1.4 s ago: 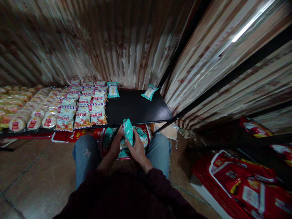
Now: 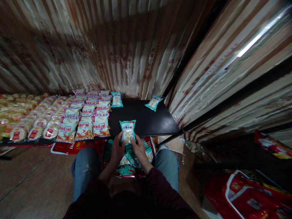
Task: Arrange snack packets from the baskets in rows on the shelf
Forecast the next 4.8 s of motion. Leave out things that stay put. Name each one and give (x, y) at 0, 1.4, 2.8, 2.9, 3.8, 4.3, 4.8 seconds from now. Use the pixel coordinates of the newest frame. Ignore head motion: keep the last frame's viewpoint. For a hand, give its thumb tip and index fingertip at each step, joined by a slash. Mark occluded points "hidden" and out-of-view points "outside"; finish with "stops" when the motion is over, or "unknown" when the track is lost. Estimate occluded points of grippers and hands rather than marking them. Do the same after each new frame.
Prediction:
teal snack packet: (128, 131) (122, 111) (118, 104) stops
left hand: (124, 140)/(123, 132) (121, 120)/(119, 112) (120, 117)/(120, 110) (120, 117)/(120, 110) (120, 116)/(120, 110) (124, 124)/(124, 117) (126, 143)/(129, 136)
right hand: (131, 138)/(131, 132) (124, 114)/(124, 112) (121, 108)/(122, 106) (121, 108)/(123, 106) (121, 109)/(123, 106) (125, 117)/(124, 113) (129, 137)/(124, 132)

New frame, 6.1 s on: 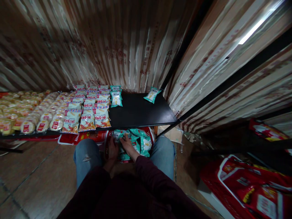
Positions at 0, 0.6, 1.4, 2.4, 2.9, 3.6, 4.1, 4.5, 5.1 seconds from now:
teal snack packet: (120, 137) (119, 138) (123, 137) (126, 134) (124, 136) (126, 132) (127, 129) (127, 125) (125, 120)
left hand: (116, 142)/(115, 136) (117, 141)/(117, 139) (120, 139)/(119, 133) (127, 137)/(125, 133) unknown
right hand: (121, 137)/(122, 132) (119, 136)/(121, 138) (129, 132)/(128, 131) (133, 133)/(131, 128) (131, 137)/(128, 133) (128, 138)/(129, 130) (126, 137)/(129, 129) (130, 132)/(132, 124) (129, 125)/(130, 119)

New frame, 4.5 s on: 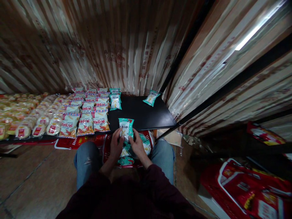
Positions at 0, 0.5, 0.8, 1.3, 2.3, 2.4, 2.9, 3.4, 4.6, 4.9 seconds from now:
teal snack packet: (126, 130) (124, 124) (123, 119) (119, 111) (116, 108) stops
left hand: (122, 136)/(121, 129) (120, 132)/(120, 126) (119, 127)/(120, 121) (119, 120)/(117, 113) (117, 118)/(116, 111) (118, 118)/(116, 111) (120, 124)/(119, 117) (129, 146)/(131, 141) (125, 136)/(124, 138) (125, 134)/(124, 135)
right hand: (129, 137)/(131, 128) (128, 129)/(129, 123) (127, 123)/(127, 118) (123, 115)/(123, 110) (120, 111)/(121, 106) (120, 111)/(121, 106) (123, 116)/(124, 111) (133, 136)/(129, 132) (132, 143)/(133, 135) (131, 147)/(133, 134)

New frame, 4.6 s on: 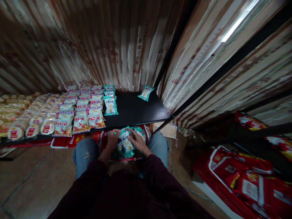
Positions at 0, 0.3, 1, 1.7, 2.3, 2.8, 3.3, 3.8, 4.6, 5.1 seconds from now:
teal snack packet: (126, 140) (126, 139) (127, 136) (127, 132) (123, 132) (122, 134) (123, 133) (127, 131) (125, 125) (118, 118)
left hand: (121, 131)/(120, 133) (120, 129)/(120, 130) (125, 130)/(125, 129) (123, 132)/(121, 128) (126, 133)/(125, 127) (124, 133)/(123, 131) (123, 134)/(124, 133) (121, 132)/(123, 127) (122, 135)/(122, 127) (117, 128)/(115, 119)
right hand: (128, 137)/(128, 130) (127, 140)/(129, 129) (130, 136)/(130, 128) (130, 136)/(132, 127) (131, 135)/(128, 129) (129, 136)/(126, 132) (126, 138)/(126, 131) (126, 139)/(131, 125) (126, 130)/(130, 121) (121, 122)/(123, 113)

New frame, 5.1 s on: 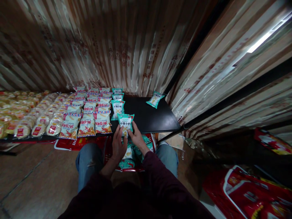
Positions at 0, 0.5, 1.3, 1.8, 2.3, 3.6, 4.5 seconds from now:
teal snack packet: (125, 125) (120, 119) (119, 117) (119, 118) stops
left hand: (125, 136)/(123, 127) (121, 128)/(119, 119) (121, 127)/(118, 118) (122, 128)/(118, 119) (125, 141)/(128, 135) (122, 142)/(124, 144) (122, 136)/(122, 140)
right hand: (128, 130)/(131, 120) (122, 123)/(125, 115) (121, 121)/(125, 113) (121, 122)/(125, 113) (134, 134)/(133, 128) (135, 147)/(137, 138) (138, 152)/(133, 148)

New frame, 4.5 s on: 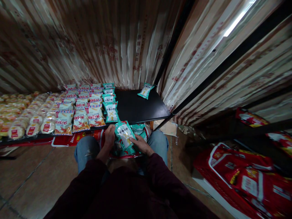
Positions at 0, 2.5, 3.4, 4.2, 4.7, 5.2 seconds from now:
teal snack packet: (125, 134) (131, 130) (132, 116) (130, 104) (129, 99) (125, 92)
right hand: (130, 139)/(127, 137) (133, 136)/(133, 127) (135, 122)/(132, 117) (133, 107)/(132, 106) (131, 100)/(130, 101) (128, 93)/(127, 95)

